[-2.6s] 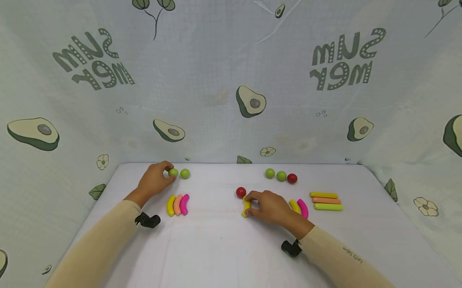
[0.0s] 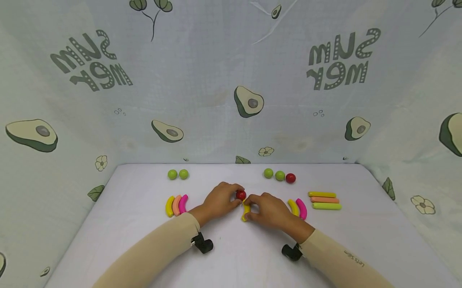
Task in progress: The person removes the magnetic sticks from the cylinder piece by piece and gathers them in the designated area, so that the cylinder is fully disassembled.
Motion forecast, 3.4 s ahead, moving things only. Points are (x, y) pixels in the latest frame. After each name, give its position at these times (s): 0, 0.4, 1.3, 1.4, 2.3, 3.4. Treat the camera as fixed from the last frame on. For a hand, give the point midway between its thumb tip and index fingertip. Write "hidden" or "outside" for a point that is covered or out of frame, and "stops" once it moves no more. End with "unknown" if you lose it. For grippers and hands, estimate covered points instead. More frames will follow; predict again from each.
red magnetic ball: (241, 195) (240, 194) (208, 176) (204, 175) (173, 171) (161, 173)
left hand: (251, 197) (250, 195) (217, 177) (213, 176) (180, 172) (167, 174)

